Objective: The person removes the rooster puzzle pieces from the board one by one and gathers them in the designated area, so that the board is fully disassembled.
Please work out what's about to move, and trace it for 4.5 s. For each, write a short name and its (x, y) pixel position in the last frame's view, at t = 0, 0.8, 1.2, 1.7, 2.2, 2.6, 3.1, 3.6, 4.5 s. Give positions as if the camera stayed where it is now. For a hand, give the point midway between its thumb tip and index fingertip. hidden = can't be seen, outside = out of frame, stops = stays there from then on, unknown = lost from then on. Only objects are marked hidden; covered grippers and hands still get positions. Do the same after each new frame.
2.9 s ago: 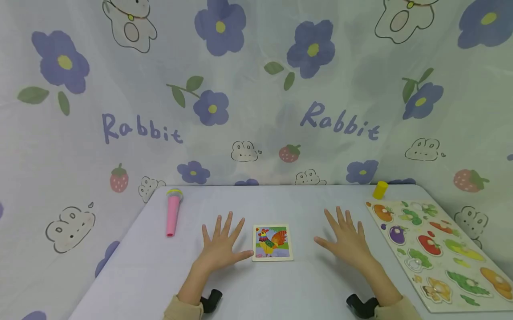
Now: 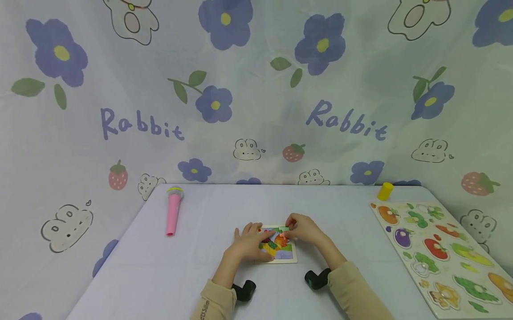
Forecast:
green and red puzzle piece: (284, 231) (294, 226) (308, 225) (321, 222) (332, 222) (341, 221) (351, 222) (360, 224) (365, 227)
right hand: (281, 234) (292, 227) (306, 224) (320, 221) (333, 221) (342, 221) (352, 221) (361, 222) (369, 226)

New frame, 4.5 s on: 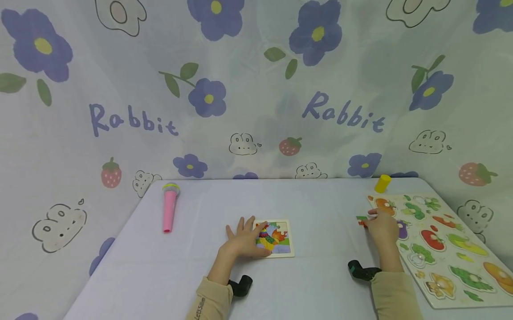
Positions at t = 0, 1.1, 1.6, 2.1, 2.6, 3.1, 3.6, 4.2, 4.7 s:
right hand: (366, 219) (334, 203) (319, 205) (298, 212) (285, 217) (275, 225) (273, 232) stops

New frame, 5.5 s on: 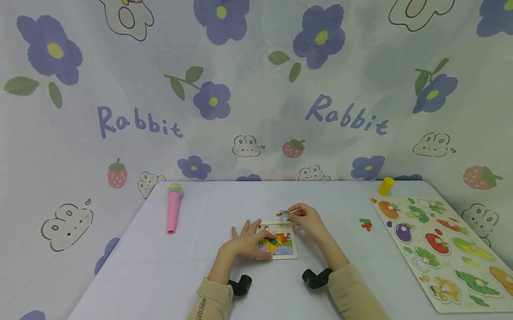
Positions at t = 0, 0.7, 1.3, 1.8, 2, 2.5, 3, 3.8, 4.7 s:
light blue and green puzzle piece: (284, 215) (311, 214) (329, 209) (337, 209) (343, 209) (354, 209) (352, 217) (350, 223) hidden
right hand: (285, 215) (313, 214) (331, 208) (342, 206) (347, 205) (357, 206) (357, 217) (357, 219) (337, 209)

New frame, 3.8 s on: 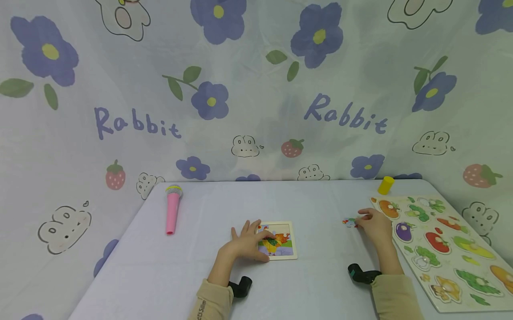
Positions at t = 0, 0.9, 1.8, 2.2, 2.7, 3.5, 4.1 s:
right hand: (356, 219) (337, 209) (312, 211) (300, 213) (282, 220) (265, 229) (263, 237)

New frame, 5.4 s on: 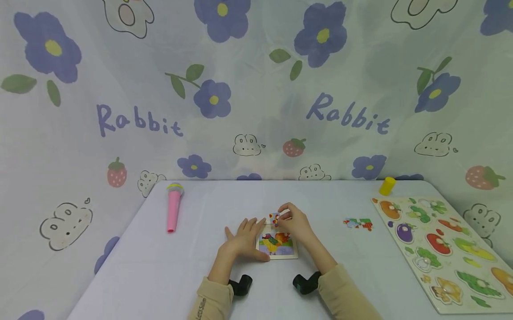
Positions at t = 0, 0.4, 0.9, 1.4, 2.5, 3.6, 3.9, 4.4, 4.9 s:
rooster head puzzle piece: (274, 219) (292, 216) (310, 210) (326, 208) (335, 221) hidden hidden hidden (337, 223)
right hand: (274, 219) (291, 216) (311, 210) (326, 206) (338, 221) (324, 211) (316, 212) (302, 217) (287, 235)

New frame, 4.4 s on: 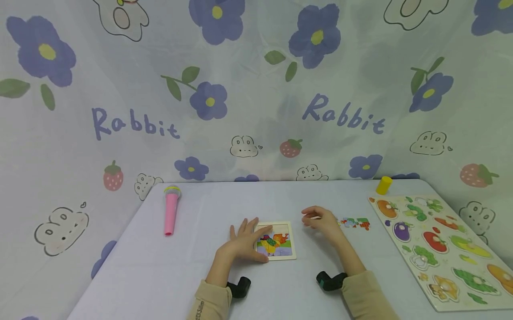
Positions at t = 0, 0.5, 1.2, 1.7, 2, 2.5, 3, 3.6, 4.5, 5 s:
orange cross-shaped puzzle piece: (282, 240) (282, 240) (282, 238) (287, 232) (300, 223) (317, 216) (330, 215) (345, 213) (367, 231) (368, 234)
right hand: (299, 218) (285, 236) (283, 239) (288, 232) (301, 222) (318, 216) (331, 213) (349, 212) (373, 231) (374, 232)

